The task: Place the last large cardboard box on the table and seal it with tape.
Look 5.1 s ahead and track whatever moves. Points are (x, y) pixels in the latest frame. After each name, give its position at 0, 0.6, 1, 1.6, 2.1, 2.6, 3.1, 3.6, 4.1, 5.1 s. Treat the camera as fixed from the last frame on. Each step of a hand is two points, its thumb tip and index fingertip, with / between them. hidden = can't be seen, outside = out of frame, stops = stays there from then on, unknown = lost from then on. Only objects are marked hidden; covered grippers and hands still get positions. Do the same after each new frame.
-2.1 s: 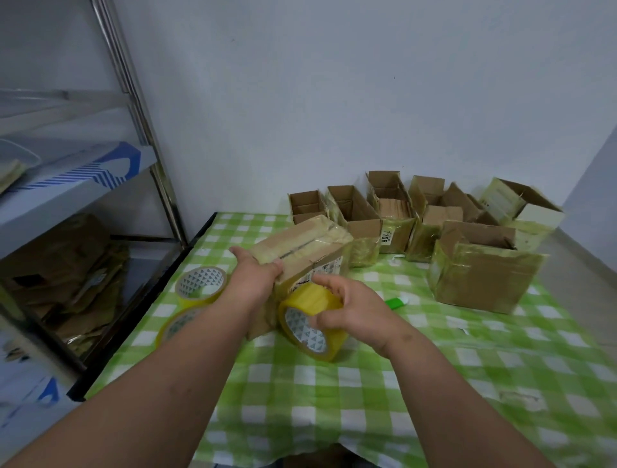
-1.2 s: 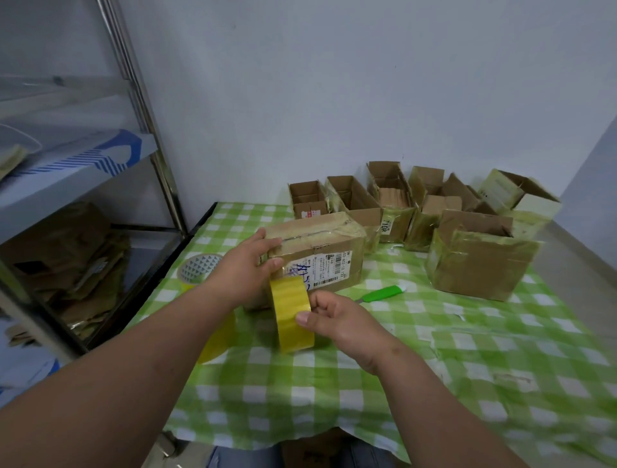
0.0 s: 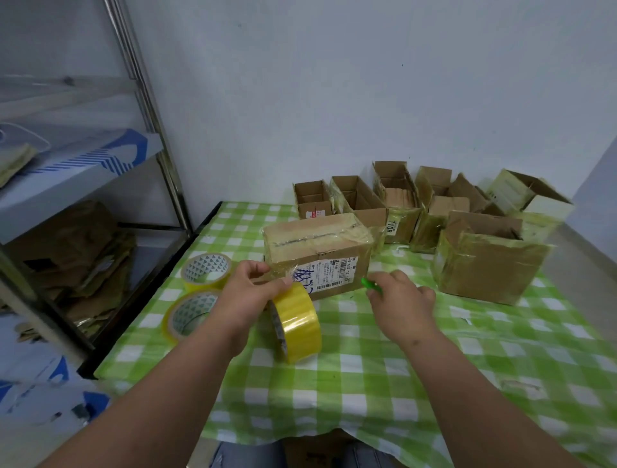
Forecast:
taped cardboard box with shipping label: (318, 256) (318, 256) (318, 256) (318, 256) (318, 256) (318, 256) (318, 256) (314, 249) (313, 250) (306, 253)
yellow tape roll: (296, 322) (297, 324) (296, 322) (295, 322) (292, 323) (293, 324) (294, 325) (296, 326) (295, 326) (316, 316)
green utility knife: (372, 285) (295, 276) (290, 276) (293, 276) (305, 275) hidden hidden hidden hidden (291, 329)
left hand: (293, 279)/(272, 268) (292, 289)/(277, 266) (290, 288)/(274, 264) (291, 288)/(284, 268) (286, 292)/(274, 266) (287, 292)/(273, 262) (292, 294)/(274, 254) (283, 261)/(290, 244) (288, 263)/(285, 247) (278, 269)/(284, 239)
right hand: (370, 286)/(364, 274) (302, 270)/(297, 271) (297, 271)/(293, 273) (301, 269)/(296, 273) (317, 273)/(312, 278) (336, 293)/(324, 288) (284, 289)/(287, 285) (280, 288)/(278, 283) (280, 283)/(282, 285) (313, 281)/(313, 280)

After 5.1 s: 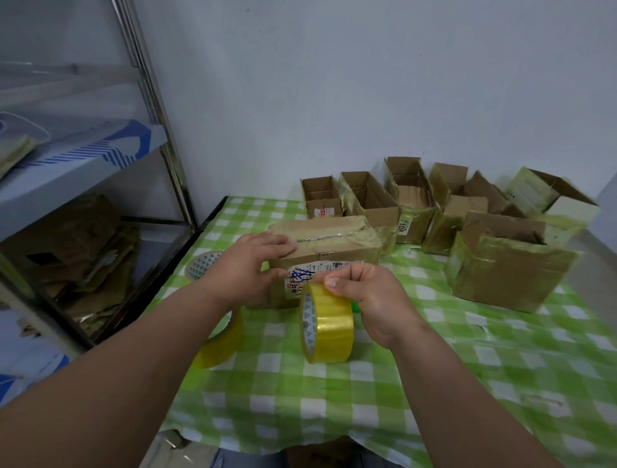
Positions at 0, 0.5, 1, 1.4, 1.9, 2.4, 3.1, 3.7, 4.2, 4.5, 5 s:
taped cardboard box with shipping label: (318, 257) (314, 259) (312, 253) (310, 261) (319, 268) (313, 270) stops
yellow tape roll: (327, 322) (371, 298) (365, 311) (370, 311) (381, 334) (391, 326) (368, 336) (372, 305) (396, 317) (386, 308) (398, 308)
left hand: (286, 271)/(293, 239) (271, 270)/(293, 242) (283, 239)/(269, 221) (298, 243)/(270, 214) (309, 230)/(304, 213) (396, 283)/(384, 266) (350, 272)/(348, 284) (300, 233)/(306, 244) (275, 231)/(275, 234) (264, 235)/(259, 239) (248, 238)/(239, 244)
right hand: (323, 285)/(324, 284) (373, 261)/(373, 257) (362, 271)/(365, 270) (364, 273)/(366, 269) (368, 291)/(369, 288) (388, 273)/(386, 269) (384, 277)/(383, 272) (358, 295)/(371, 280) (419, 283)/(401, 260) (393, 275)/(395, 257) (378, 258)/(384, 266)

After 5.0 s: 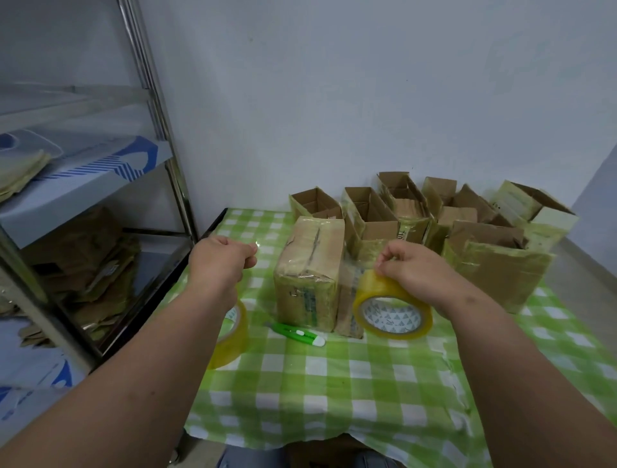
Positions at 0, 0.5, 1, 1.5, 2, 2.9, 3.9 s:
yellow tape roll: (392, 306) (390, 315) (372, 316) (372, 322) (371, 318) (364, 329) (364, 329)
left hand: (253, 245)/(244, 250) (264, 269)/(253, 273) (284, 276)/(264, 254) (286, 263)/(302, 252) (296, 276)/(297, 267) (313, 286)/(319, 266) (290, 277)/(298, 260)
right hand: (373, 262)/(378, 270) (367, 277)/(380, 282) (348, 278)/(353, 257) (353, 289)/(359, 304) (342, 275)/(348, 272) (324, 288)/(320, 280) (347, 291)/(339, 282)

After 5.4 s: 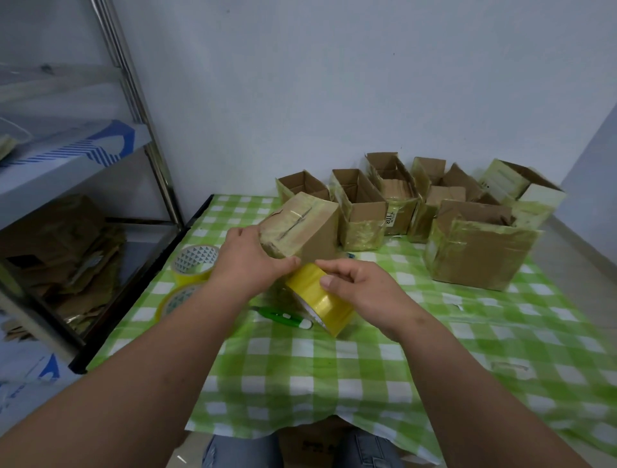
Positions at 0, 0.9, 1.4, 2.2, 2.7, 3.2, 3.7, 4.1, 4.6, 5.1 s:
taped cardboard box with shipping label: (299, 236) (288, 236) (284, 232) (292, 233) (276, 220) stops
yellow tape roll: (320, 299) (269, 286) (266, 291) (264, 298) (252, 288) (250, 283) (245, 283) stops
green utility knife: (283, 317) (283, 317) (250, 322) (332, 284) (300, 233) (270, 233) (257, 239) (255, 237) (266, 243) hidden
left hand: (302, 260)/(259, 226) (255, 237)/(257, 224) (268, 243)/(252, 220) (279, 261)/(252, 218) (259, 251)/(247, 217) (268, 254)/(241, 216) (263, 260)/(243, 222) (261, 260)/(237, 223) (258, 256)/(241, 220) (257, 266)/(241, 220)
right hand: (322, 280)/(313, 260) (302, 310)/(302, 302) (261, 332)/(289, 295) (338, 288)/(342, 290) (305, 237)/(301, 227) (286, 234)/(275, 227) (273, 238)/(264, 234) (272, 235)/(263, 230) (284, 241)/(274, 239) (289, 261)/(291, 258)

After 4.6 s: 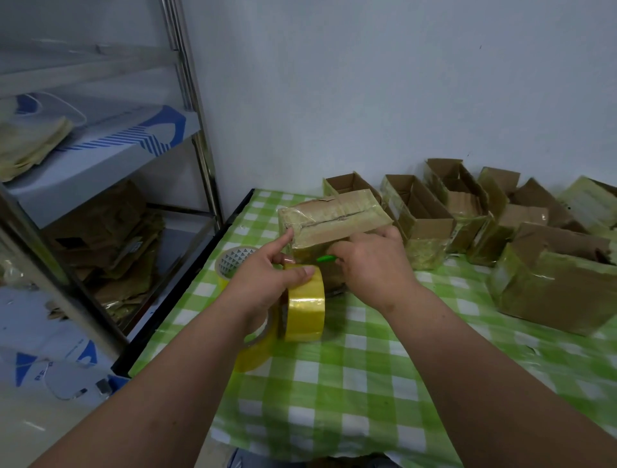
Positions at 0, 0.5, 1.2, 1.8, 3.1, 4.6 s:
taped cardboard box with shipping label: (333, 232) (333, 232) (333, 232) (333, 232) (333, 232) (316, 197)
yellow tape roll: (303, 302) (302, 305) (302, 309) (302, 306) (364, 309) (388, 343)
green utility knife: (327, 259) hidden hidden hidden (367, 300) (367, 300)
left hand: (314, 271)/(296, 227) (313, 283)/(296, 227) (316, 274)/(307, 219) (322, 276)/(316, 230) (354, 254)/(360, 265) (267, 200)/(270, 180)
right hand: (341, 255)/(328, 250) (343, 277)/(342, 271) (302, 264)/(297, 266) (313, 252)/(308, 259) (353, 263)/(359, 238) (318, 219)/(378, 170)

